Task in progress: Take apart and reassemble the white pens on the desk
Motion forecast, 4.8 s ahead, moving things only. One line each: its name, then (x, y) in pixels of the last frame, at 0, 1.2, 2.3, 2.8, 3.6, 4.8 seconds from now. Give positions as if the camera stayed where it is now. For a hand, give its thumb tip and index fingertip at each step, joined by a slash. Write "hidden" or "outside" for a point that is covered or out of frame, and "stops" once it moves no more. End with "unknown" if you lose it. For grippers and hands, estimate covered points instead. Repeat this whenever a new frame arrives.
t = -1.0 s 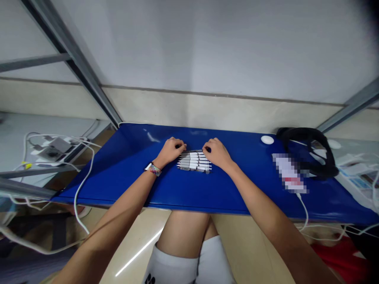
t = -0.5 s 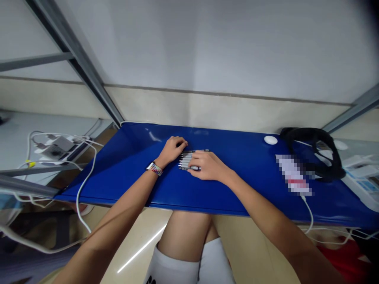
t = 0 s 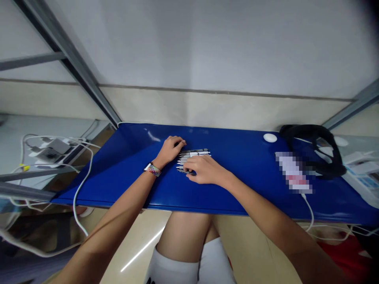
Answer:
dark pen with clear barrel: (189, 172) (196, 139) (196, 139) (197, 135) (195, 140) (195, 140)
left hand: (185, 142)/(186, 147) (186, 138)/(185, 144) (186, 138)/(186, 144) (184, 137)/(183, 136) (187, 139)/(187, 134) (187, 140)/(186, 139)
right hand: (188, 174)/(187, 173) (207, 138)/(205, 139) (207, 139)/(206, 137) (211, 137)/(209, 133) (208, 139)/(206, 137) (207, 139)/(206, 137)

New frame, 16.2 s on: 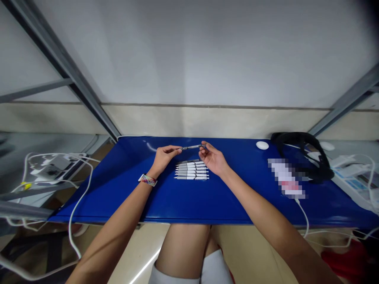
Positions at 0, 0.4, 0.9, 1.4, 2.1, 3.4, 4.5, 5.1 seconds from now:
dark pen with clear barrel: (192, 147) (193, 146) (194, 147) (194, 147) (195, 148) (193, 147) (192, 150) (191, 158)
left hand: (183, 151)/(182, 148) (184, 152)/(183, 149) (184, 152)/(184, 150) (184, 152)/(184, 149) (184, 151)/(184, 149) (183, 152)/(183, 149) (184, 152)/(184, 152) (184, 158)/(184, 160)
right hand: (204, 146)/(204, 142) (205, 145)/(204, 141) (208, 143)/(201, 140) (208, 144)/(201, 141) (208, 145)/(202, 140) (206, 143)/(204, 141) (202, 149)/(200, 149) (202, 156)/(199, 158)

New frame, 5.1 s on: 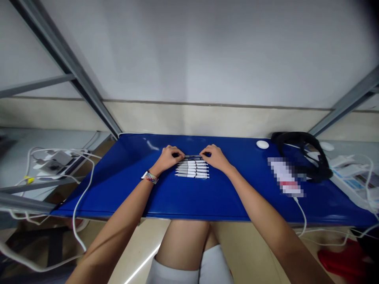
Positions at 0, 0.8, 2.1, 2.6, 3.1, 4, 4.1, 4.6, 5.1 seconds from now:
left hand: (185, 156)/(185, 158) (185, 151)/(187, 151) (182, 147)/(186, 149) (183, 149)/(188, 151) (182, 150)/(187, 151) (181, 150)/(185, 153) (179, 150)/(183, 151) (171, 147)/(172, 142) (171, 148)/(172, 142)
right hand: (202, 154)/(199, 156) (204, 153)/(198, 151) (203, 152)/(199, 149) (201, 154)/(196, 150) (201, 155)/(197, 150) (202, 155)/(196, 153) (204, 154)/(199, 151) (216, 148)/(215, 142) (215, 149)/(215, 142)

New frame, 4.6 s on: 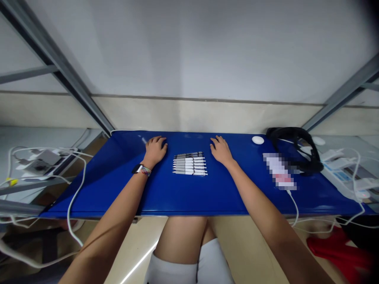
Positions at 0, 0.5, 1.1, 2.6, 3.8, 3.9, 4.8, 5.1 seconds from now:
right hand: (212, 144)/(211, 138) (212, 145)/(211, 139) (212, 145)/(211, 138) (212, 145)/(212, 138) (212, 145)/(212, 138) (212, 145)/(212, 138) (207, 146)/(199, 141) (200, 148)/(195, 143)

